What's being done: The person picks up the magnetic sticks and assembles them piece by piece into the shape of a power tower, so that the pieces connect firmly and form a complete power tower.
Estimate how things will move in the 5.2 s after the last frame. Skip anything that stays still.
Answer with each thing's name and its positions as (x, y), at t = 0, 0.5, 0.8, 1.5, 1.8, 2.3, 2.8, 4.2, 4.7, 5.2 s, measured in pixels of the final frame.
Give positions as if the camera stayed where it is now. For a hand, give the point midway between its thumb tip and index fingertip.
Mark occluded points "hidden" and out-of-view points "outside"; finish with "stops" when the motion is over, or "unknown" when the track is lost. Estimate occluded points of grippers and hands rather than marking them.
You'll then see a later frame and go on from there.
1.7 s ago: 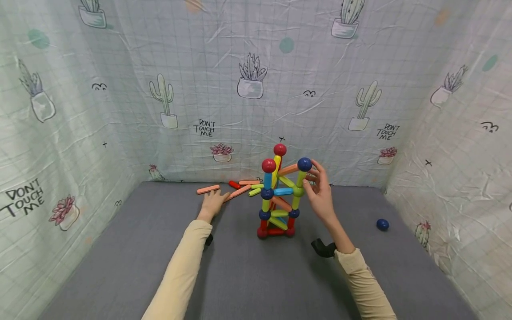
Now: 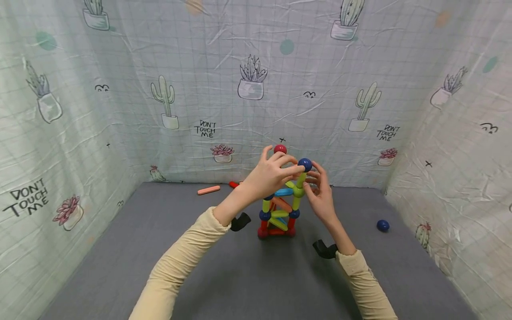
lime green magnetic stick: (255, 193) (255, 193) (255, 193) (255, 193) (255, 193) (255, 193) hidden (255, 192) (251, 199) (249, 211)
left hand: (298, 175) (291, 174) (285, 176) (285, 170) (268, 179) (264, 193) (272, 199) (256, 201) (250, 207) (248, 220)
right hand: (307, 173) (306, 172) (306, 173) (306, 175) (302, 182) (297, 191) (304, 193) (320, 182) stops

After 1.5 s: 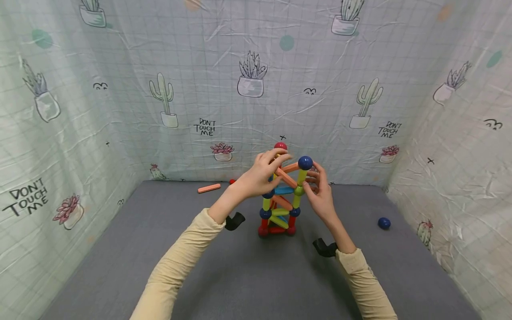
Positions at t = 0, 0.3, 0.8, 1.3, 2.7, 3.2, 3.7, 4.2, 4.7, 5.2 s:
magnetic stick and ball tower: (281, 197) (281, 197) (281, 196) (288, 199) stops
orange magnetic stick: (286, 178) (287, 178) (283, 179) (292, 183) (297, 185) stops
lime green magnetic stick: (255, 191) (255, 191) (255, 191) hidden (256, 190) (251, 197) (250, 209) (253, 199) (297, 162) (301, 168)
left hand: (285, 167) (268, 177) (265, 191) (273, 196) (256, 199) (250, 205) (249, 218) (252, 199) (296, 164) (300, 170)
right hand: (306, 173) (303, 180) (298, 189) (305, 191) (321, 179) (321, 179) (319, 177) stops

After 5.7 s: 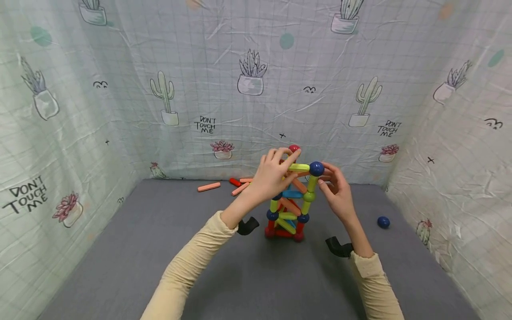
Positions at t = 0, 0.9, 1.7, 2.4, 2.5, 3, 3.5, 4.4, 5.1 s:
orange magnetic stick: (298, 185) (280, 179) hidden hidden hidden hidden hidden hidden hidden
lime green magnetic stick: (299, 167) (283, 165) (276, 155) stops
red magnetic stick: (235, 182) (235, 182) (235, 182) (235, 182) (235, 182) (233, 180) (236, 175) (246, 159) (288, 160)
left hand: (296, 164) (267, 181) (255, 177) (240, 188) (240, 187) (240, 188) (230, 191) (247, 162) (287, 164)
right hand: (319, 174) (294, 200) (287, 193) (314, 175) (314, 174) (315, 174) (316, 174) (307, 169) (306, 168)

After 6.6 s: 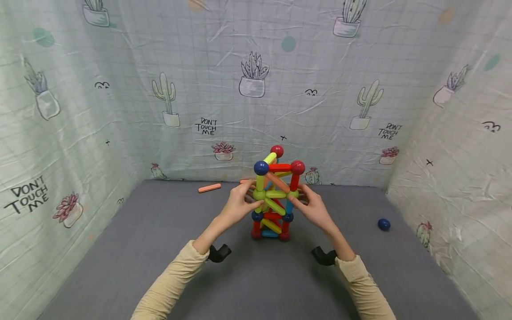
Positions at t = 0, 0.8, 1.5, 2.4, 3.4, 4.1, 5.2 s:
magnetic stick and ball tower: (275, 196) (233, 198) stops
lime green magnetic stick: (270, 159) (234, 158) stops
red magnetic stick: (280, 167) (219, 163) (217, 166) stops
lime green magnetic stick: (257, 185) (257, 185) (257, 185) hidden (266, 177) (237, 169) (236, 170)
left hand: (260, 193) (220, 177) (215, 178) (221, 180) (224, 182) (223, 179) (222, 178)
right hand: (288, 193) (234, 210) (258, 185) (255, 191) (264, 178) (235, 172) (243, 170)

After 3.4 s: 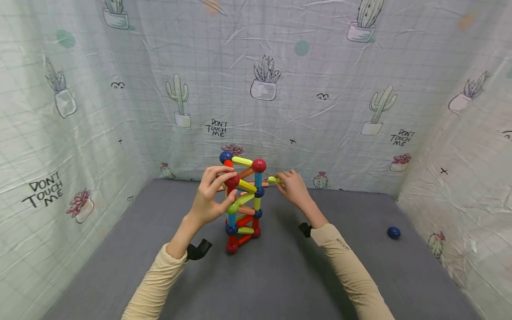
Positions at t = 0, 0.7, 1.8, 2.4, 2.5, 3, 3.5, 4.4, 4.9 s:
lime green magnetic stick: (274, 180) (248, 171) stops
orange magnetic stick: hidden hidden hidden hidden hidden hidden (263, 201) (278, 145) (262, 143)
right hand: (273, 181) (246, 173) (254, 172) (262, 186) (261, 189) (256, 196) (265, 200) (275, 147) (261, 144)

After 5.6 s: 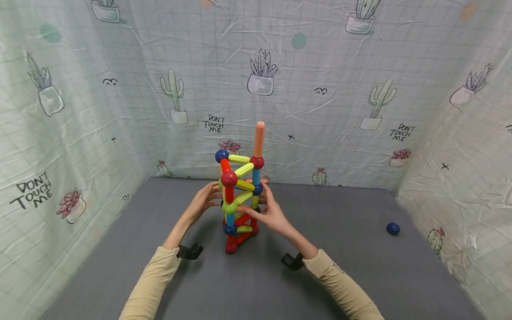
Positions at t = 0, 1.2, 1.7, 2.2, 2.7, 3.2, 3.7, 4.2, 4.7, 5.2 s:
magnetic stick and ball tower: (241, 201) (273, 201) (285, 200) (297, 200) stops
lime green magnetic stick: (239, 158) (274, 160) (285, 161) (295, 162) stops
red magnetic stick: (226, 166) (275, 171) (289, 172) (303, 174) stops
lime green magnetic stick: (243, 170) (291, 166) (302, 165) (313, 165) stops
orange magnetic stick: (259, 140) (294, 133) (303, 133) (312, 133) stops
orange magnetic stick: (263, 181) (263, 181) (263, 181) (263, 181) (259, 180) (259, 191) (265, 143) (290, 145) stops
left hand: (216, 183) (246, 201) (263, 197) (252, 186) (256, 185) (253, 190) (267, 154) (283, 153) (221, 178) (213, 192)
right hand: (252, 195) (283, 200) unknown

